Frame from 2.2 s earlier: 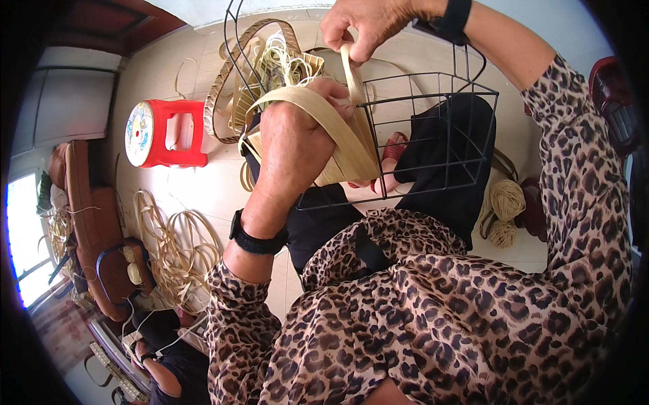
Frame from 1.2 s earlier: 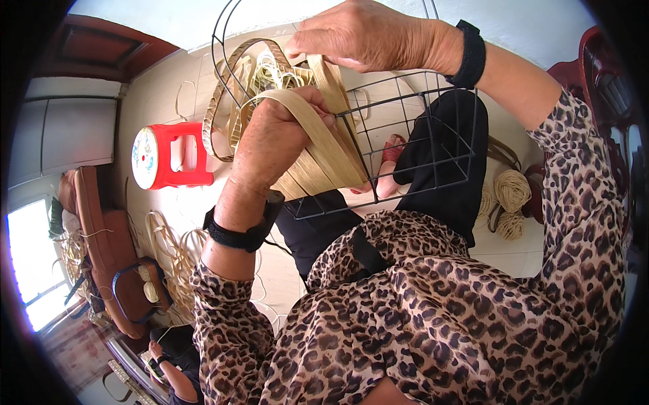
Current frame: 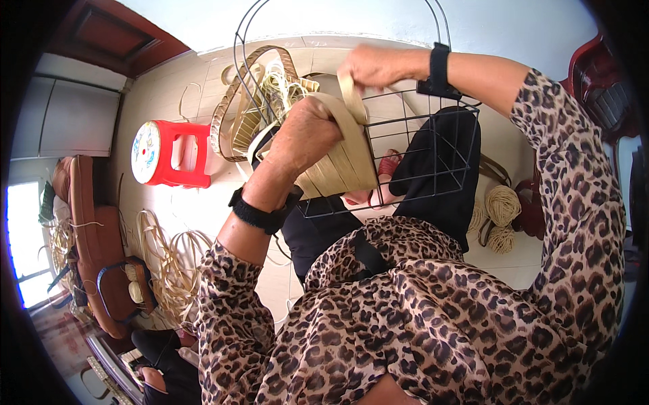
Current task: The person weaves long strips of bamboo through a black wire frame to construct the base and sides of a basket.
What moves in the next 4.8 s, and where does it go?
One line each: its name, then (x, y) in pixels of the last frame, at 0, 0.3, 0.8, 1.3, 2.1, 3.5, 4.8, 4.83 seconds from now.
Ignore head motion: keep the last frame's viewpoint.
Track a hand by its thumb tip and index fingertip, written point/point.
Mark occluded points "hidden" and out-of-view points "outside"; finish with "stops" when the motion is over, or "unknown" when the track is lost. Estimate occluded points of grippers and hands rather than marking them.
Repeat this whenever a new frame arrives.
black wire basket frame, partly woven: (370, 147) (368, 147) (374, 147) (372, 149) (359, 162) (355, 156) stops
long flat bamboo strip: (351, 96) (356, 65) (376, 72) (368, 64) (279, 118) (376, 208) (409, 192) (411, 193)
left hand: (360, 119)/(362, 115) (352, 106)/(358, 101) (368, 119)/(367, 113) (356, 128)/(362, 123) (318, 165)/(321, 156) (346, 115)/(339, 115) (347, 113)/(331, 123) (347, 114)/(331, 125)
right hand: (355, 63)/(355, 70) (358, 24)/(361, 23) (390, 47)/(392, 51) (398, 55)/(405, 65) (438, 47)/(435, 48) (438, 228)/(437, 224) (479, 211)/(471, 209) (483, 210)/(474, 209)

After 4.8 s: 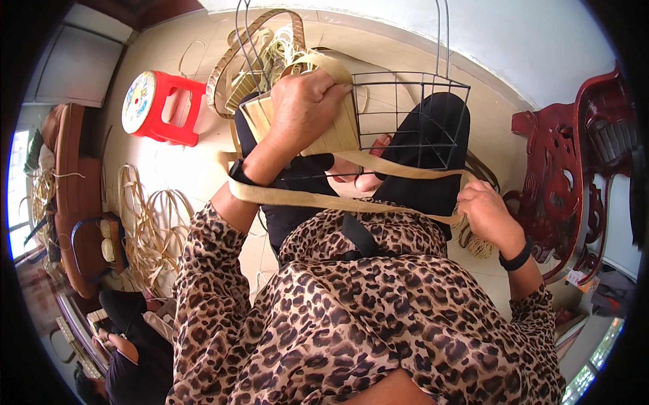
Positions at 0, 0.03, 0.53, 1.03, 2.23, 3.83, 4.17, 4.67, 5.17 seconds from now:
black wire basket frame, partly woven: (357, 119) (357, 121) (361, 127) (377, 138) (361, 127) (367, 148) (355, 153) (365, 165) (365, 165)
long flat bamboo strip: (406, 171) (407, 173) (340, 230) (330, 255) (423, 49) (340, 134) (333, 147) (422, 140) (389, 107)
left hand: (357, 79)/(338, 87) (357, 81)/(338, 88) (343, 106)/(340, 102) (380, 131)/(393, 117) (338, 118)/(332, 118) (333, 186)/(328, 177) (340, 203)/(338, 192) (342, 203)/(334, 190) (338, 202)/(333, 193)
right hand: (471, 205)/(463, 202) (475, 205)/(466, 202) (441, 72)/(431, 71) (353, 142)/(347, 152) unknown

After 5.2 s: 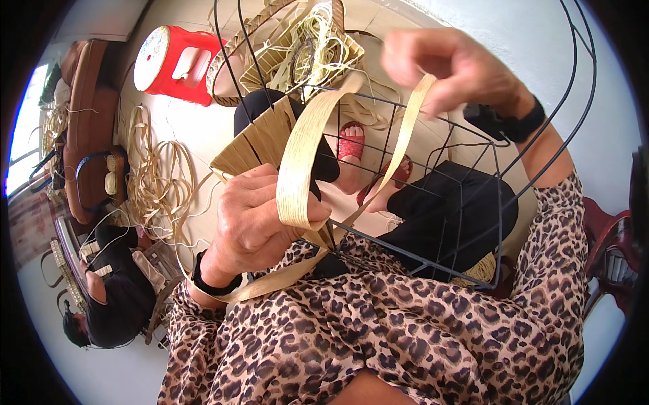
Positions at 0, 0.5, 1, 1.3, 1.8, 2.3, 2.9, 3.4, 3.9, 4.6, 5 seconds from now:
black wire basket frame, partly woven: (363, 182) (350, 183) (355, 177) (352, 185) (349, 182) (350, 183) (356, 180) (361, 180) (360, 178) stops
long flat bamboo strip: (406, 132) (374, 139) (393, 162) (362, 165) (384, 142) (370, 176) (426, 177) (388, 171) (409, 152) (381, 180) (423, 164)
left hand: (327, 212)/(324, 202) (326, 213)/(327, 204) (326, 204)/(323, 195) (322, 216)/(317, 207) (317, 213)/(318, 208) (322, 212)/(320, 202) (326, 215)/(323, 201) (321, 217)/(317, 204) (312, 210)/(319, 203) (321, 212)/(317, 202) (327, 215)/(321, 199)
right hand: (425, 126)/(402, 94) (458, 73)/(449, 75) (486, 82)/(463, 60) (428, 183)/(402, 171) (459, 63)/(454, 67) (450, 110)/(412, 82) (591, 84)/(592, 88) (441, 148)/(404, 125) (550, 41)/(543, 36) (427, 138)/(412, 131) (585, 88)/(592, 89)

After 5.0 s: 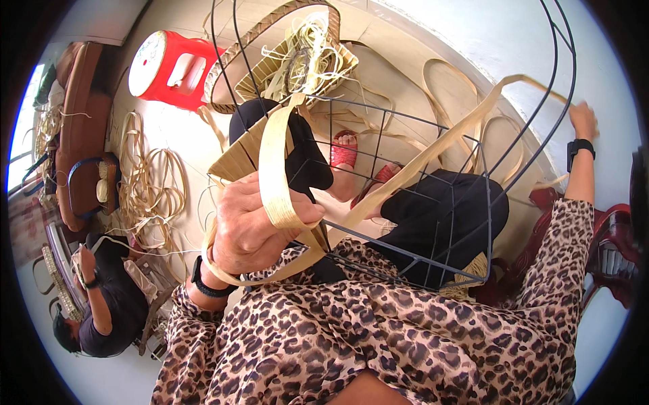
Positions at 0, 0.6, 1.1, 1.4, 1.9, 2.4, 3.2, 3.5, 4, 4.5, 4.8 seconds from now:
black wire basket frame, partly woven: (353, 182) (354, 183) (358, 182) (359, 184) (355, 179) (361, 182) (367, 125) (359, 86) (357, 80) (381, 98) (384, 107)
long flat bamboo strip: (416, 167) (385, 166) (415, 174) (391, 190) (419, 165) (387, 182) (336, 71) (350, 19) (378, 29) (390, 118) (392, 123)
left hand: (326, 219)/(320, 204) (316, 217)/(312, 205) (325, 216)/(320, 198) (322, 216)/(316, 201) (322, 212)/(317, 198) (314, 203)/(318, 191) (364, 102)/(325, 121) (363, 41)/(358, 48) (370, 54)/(372, 48) (376, 48)/(387, 41) (395, 69)/(395, 67)
right hand: (572, 86)/(580, 87) (439, 109)/(437, 114) (527, 67)/(523, 51) (437, 163)/(421, 148) (575, 95)/(583, 93) (438, 161)/(421, 142) (550, 125)/(551, 133) (537, 79)/(535, 75) (361, 60)/(364, 41) (403, 183)/(408, 173) (396, 178)/(402, 172)

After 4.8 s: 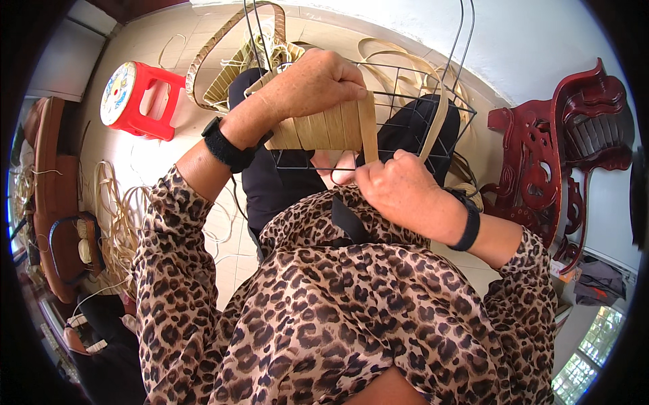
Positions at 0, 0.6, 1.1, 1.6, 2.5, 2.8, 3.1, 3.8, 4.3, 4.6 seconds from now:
black wire basket frame, partly woven: (360, 116) (381, 136) (375, 134) (366, 131) (367, 133) (363, 129) (364, 128) (362, 130) (360, 130) (368, 133)
long flat bamboo strip: (369, 130) (375, 146) (435, 123) (377, 173) (369, 171) (381, 177) (393, 193) (420, 190) (411, 204) (413, 196)
left hand: (367, 82)/(365, 78) (387, 108)/(397, 97) (379, 159)/(412, 128) (373, 148)/(409, 111) (372, 165)/(402, 121) (367, 147)/(397, 105) (368, 144)/(401, 107) (365, 144)/(401, 111) (367, 137)/(403, 111) (383, 139)/(419, 116)
right hand: (379, 176)/(382, 170) (374, 173)/(378, 167) (372, 178)/(378, 171) (390, 176)/(386, 170) (371, 170)/(370, 171) (405, 186)/(416, 178) (463, 138)/(487, 126) (492, 213)/(500, 201) (488, 139)/(489, 120) (409, 142)/(400, 124)

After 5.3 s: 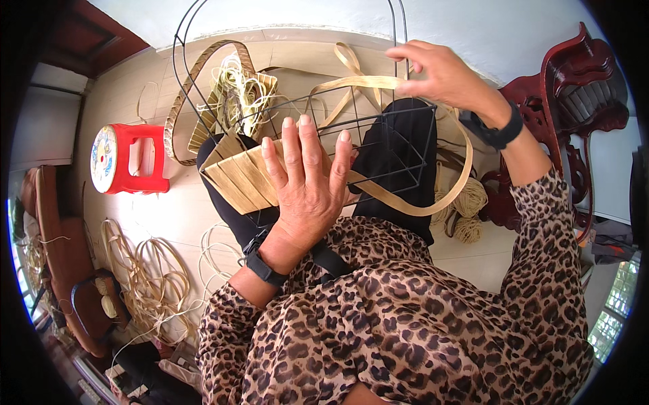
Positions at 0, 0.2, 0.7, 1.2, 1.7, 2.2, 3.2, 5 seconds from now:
black wire basket frame, partly woven: (319, 152) (317, 147) (315, 147) (307, 144) (313, 143) (322, 146) (329, 169) (330, 167)
long flat bamboo strip: (411, 209) (411, 200) (435, 208) (368, 187) (386, 203) (391, 197) (381, 191) (323, 102)
left hand: (349, 152)/(354, 120) (345, 151)/(351, 114) (327, 155)/(339, 116) (329, 155)/(333, 107) (338, 157)/(343, 113) (351, 150)/(365, 110) (323, 158)/(341, 113) (323, 129)/(322, 120)
right hand: (410, 74)/(404, 53) (407, 70)/(396, 49) (568, 188)/(574, 167) (398, 183)/(397, 167) (400, 133)/(407, 133) (375, 133)/(360, 133) (347, 134)/(354, 124) (328, 70)/(329, 71)

